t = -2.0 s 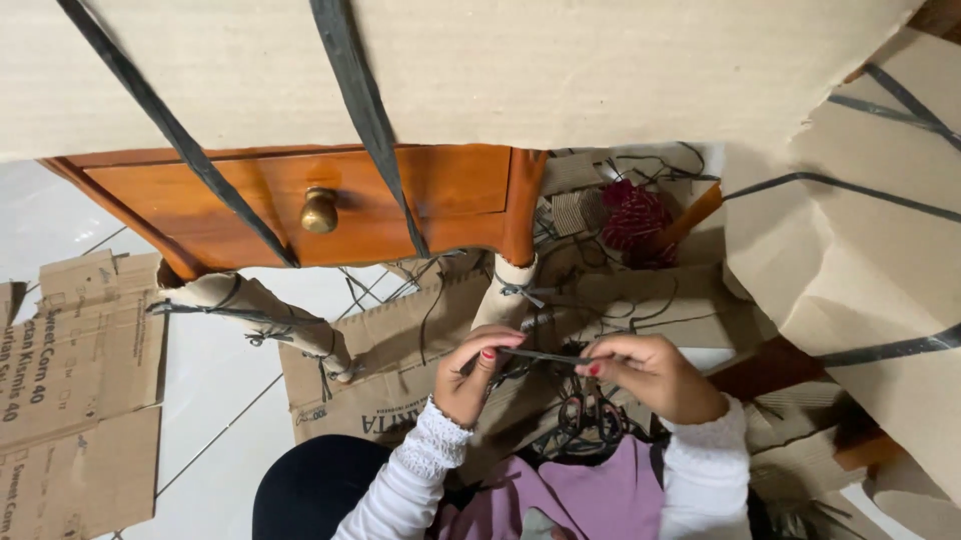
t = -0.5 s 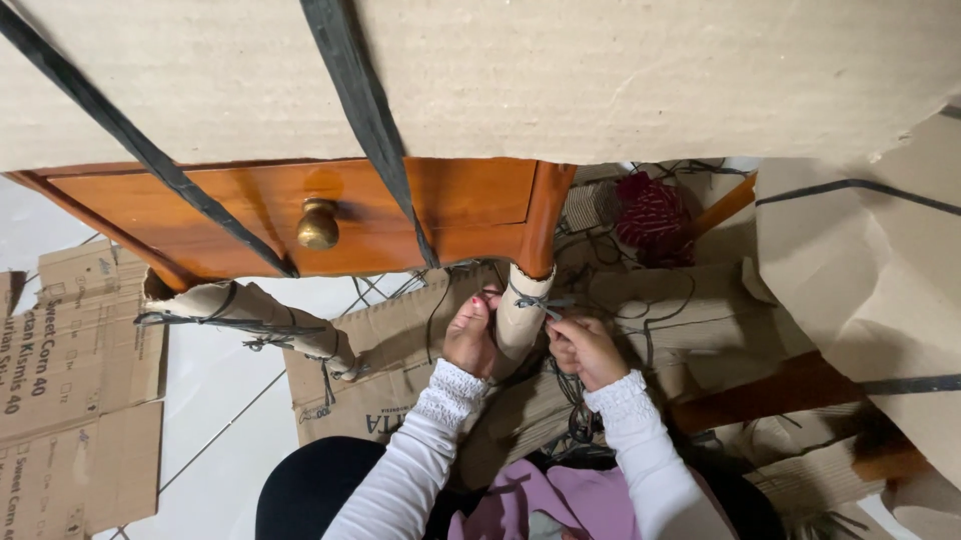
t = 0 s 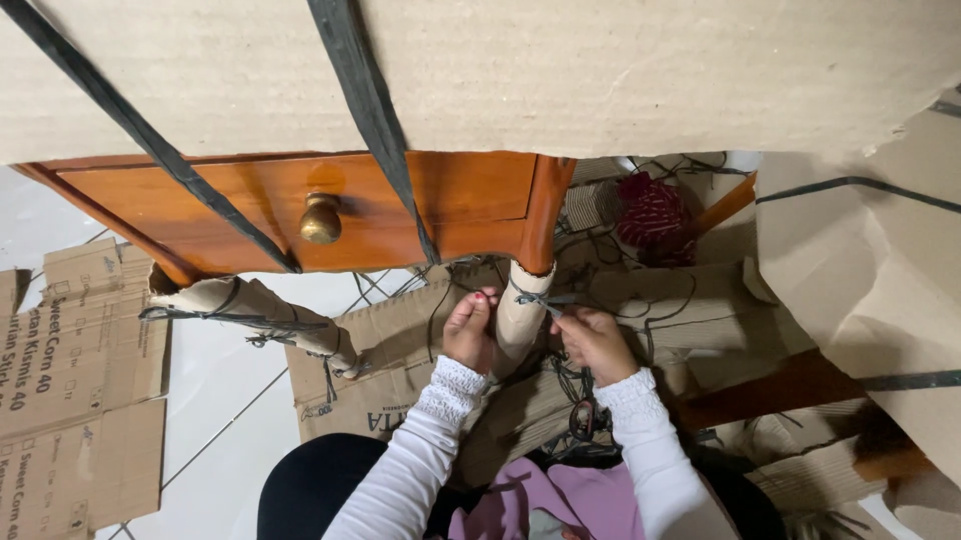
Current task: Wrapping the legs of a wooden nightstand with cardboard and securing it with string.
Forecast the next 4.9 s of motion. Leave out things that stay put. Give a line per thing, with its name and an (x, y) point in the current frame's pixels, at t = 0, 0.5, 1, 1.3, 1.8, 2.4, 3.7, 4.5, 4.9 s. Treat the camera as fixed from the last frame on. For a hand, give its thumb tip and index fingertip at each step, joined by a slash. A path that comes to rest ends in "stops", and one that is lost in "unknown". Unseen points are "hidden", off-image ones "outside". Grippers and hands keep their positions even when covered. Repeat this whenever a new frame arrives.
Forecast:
short black string: (550, 309) (540, 334) (542, 353) (531, 363) (520, 352) (516, 360) (537, 340) (524, 337) (513, 334)
left hand: (475, 295)/(486, 290) (477, 333)/(492, 340) (526, 353)/(525, 347) (527, 363)/(533, 360) (518, 352)/(514, 358) (501, 355)/(494, 343) (517, 367)/(519, 357) (515, 344)/(520, 344) (510, 329)/(505, 328)
right hand: (556, 318)/(558, 332) (542, 351)/(541, 346) (531, 384)/(529, 379) (525, 386)/(527, 380) (532, 367)/(523, 364) (529, 371)/(521, 370) (555, 337)/(555, 334) (531, 344)/(528, 344) (521, 345)/(517, 342)

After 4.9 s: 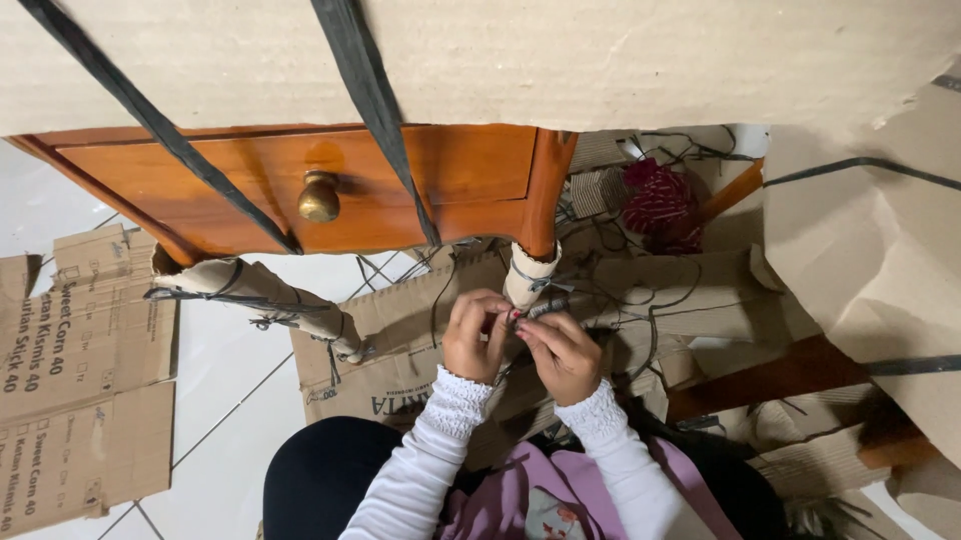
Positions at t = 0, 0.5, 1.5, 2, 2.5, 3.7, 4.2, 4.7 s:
black string strip: hidden hidden hidden hidden hidden (498, 362) (533, 355) (508, 329)
left hand: (512, 310)/(507, 308) (520, 331)/(500, 296) (514, 334)/(500, 307) (515, 335)/(470, 290) (512, 339)/(484, 323) (486, 384)/(476, 372) (503, 340)/(508, 357) (490, 319)/(501, 338)
right hand: (522, 325)/(518, 322) (528, 326)/(532, 315) (527, 327)/(521, 326) (526, 331)/(524, 328) (522, 335)/(521, 327) (511, 383)/(507, 381) (589, 374)/(603, 374) (603, 403)/(625, 405)

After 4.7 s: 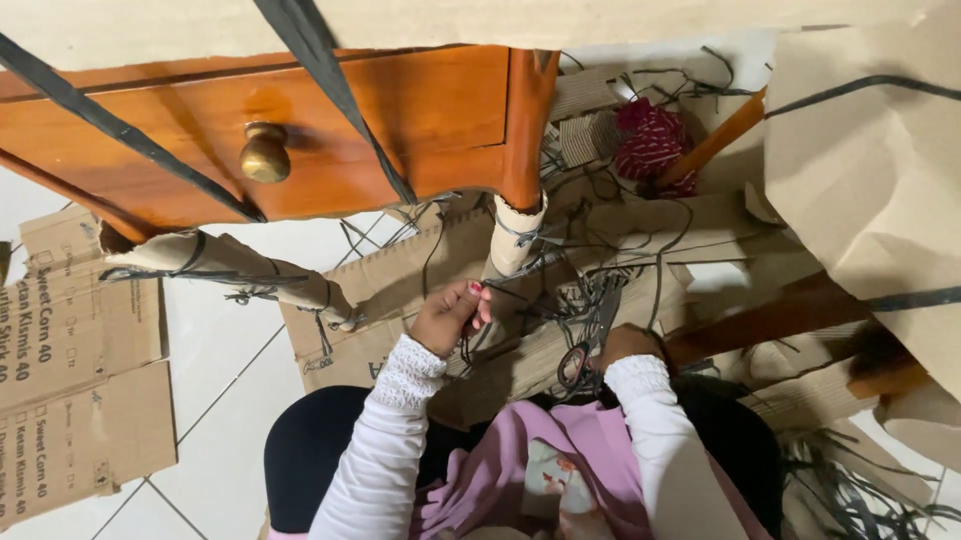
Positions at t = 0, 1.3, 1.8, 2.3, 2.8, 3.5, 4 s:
black string strip: (497, 291) (501, 305) (499, 294) (515, 332) (513, 336) (523, 331) (545, 341)
black-handled scissors: (592, 341) (544, 407) (520, 422) (562, 375) (568, 379) (565, 385) (560, 389)
left hand: (477, 281)/(490, 301) (479, 300)/(493, 319) (473, 293)/(486, 310) (494, 341)/(500, 365) (489, 342)/(492, 366) (531, 342)/(528, 321) (539, 340)/(546, 356)
right hand: (598, 357)/(619, 357) (600, 417)/(514, 451) (555, 421)/(489, 490) (597, 388)/(533, 426) (600, 396)/(548, 434) (556, 420)/(559, 421) (585, 428)/(553, 443)

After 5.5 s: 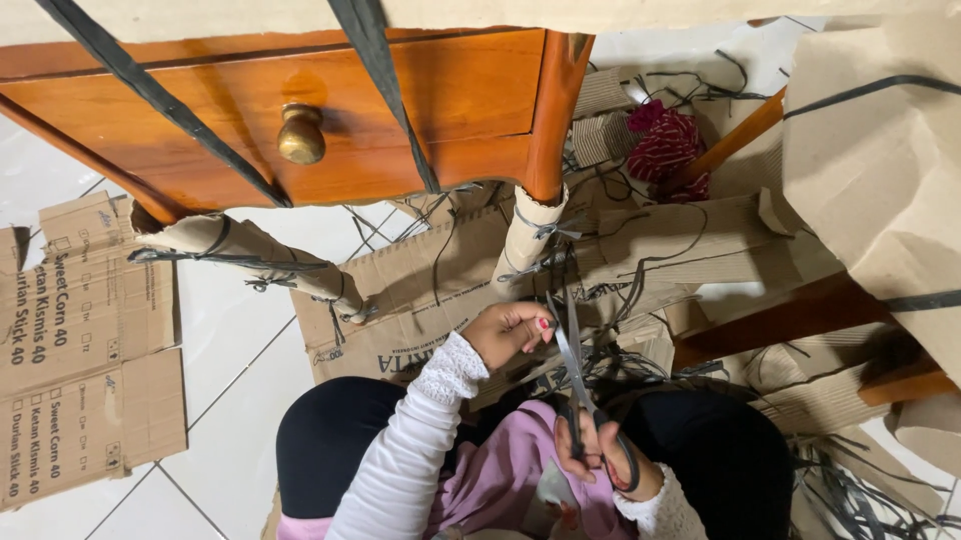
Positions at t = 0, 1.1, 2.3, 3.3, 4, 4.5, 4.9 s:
black string strip: (551, 316) (507, 302) (549, 311) (569, 295) (555, 267) (513, 319) (518, 326)
black-handled scissors: (578, 384) (622, 330) stops
left hand: (548, 320)/(552, 341) (513, 295)/(512, 280) (500, 358)/(505, 336) (487, 308)/(480, 299) (488, 284)/(491, 263) (475, 332)/(471, 327) (511, 349)/(517, 339)
right hand: (616, 422)/(567, 447) (524, 354)/(538, 310) (595, 316)/(598, 318) (661, 271)/(654, 265) (576, 273)/(571, 275) (539, 314)/(533, 308) (530, 334)/(522, 329)

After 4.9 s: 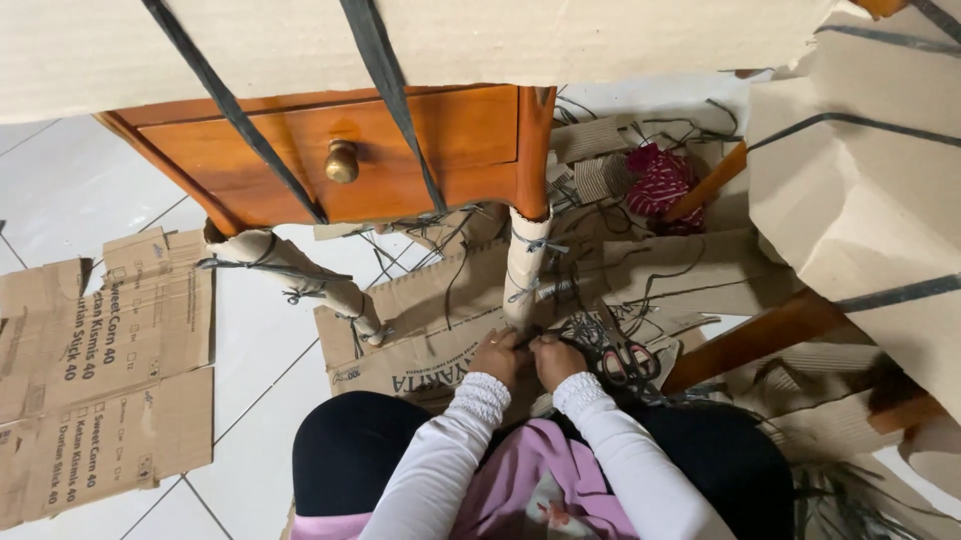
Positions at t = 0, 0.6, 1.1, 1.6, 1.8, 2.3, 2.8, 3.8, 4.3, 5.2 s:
left hand: (517, 365)/(523, 356) (523, 353)/(531, 342) (516, 337)/(506, 331) (502, 338)/(491, 341) (518, 355)/(514, 355) (485, 334)/(492, 342) (483, 319)/(488, 321) (527, 349)/(520, 352) (532, 353)/(529, 344) (532, 353)/(528, 347)
right hand: (535, 351)/(528, 347) (530, 347)/(525, 345) (522, 347)/(520, 341) (518, 357)/(516, 354) (518, 357)/(515, 352) (536, 346)/(534, 342) (551, 337)/(549, 332) (555, 332)/(556, 330) (536, 354)/(537, 349) (525, 365)/(532, 359)

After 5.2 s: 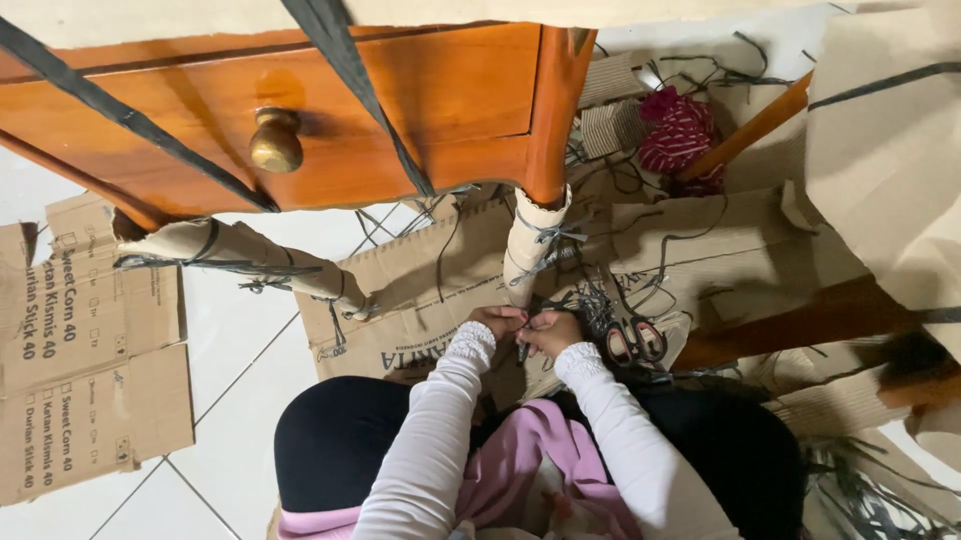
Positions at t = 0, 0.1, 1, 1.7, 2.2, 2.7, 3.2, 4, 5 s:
left hand: (526, 320)/(522, 313) (525, 322)/(522, 316) (529, 320)/(524, 315) (521, 323)/(522, 318) (519, 322)/(522, 317) (529, 317)/(522, 317) (519, 310)/(514, 310) (514, 301)/(513, 303) (439, 305)/(384, 294)
right hand: (519, 333)/(527, 326) (522, 334)/(526, 326) (534, 316)/(527, 307) (523, 320)/(526, 312) (527, 318)/(532, 321) (532, 320)/(532, 312) (534, 321)/(532, 316) (548, 310)/(545, 303) (513, 263)/(520, 246)

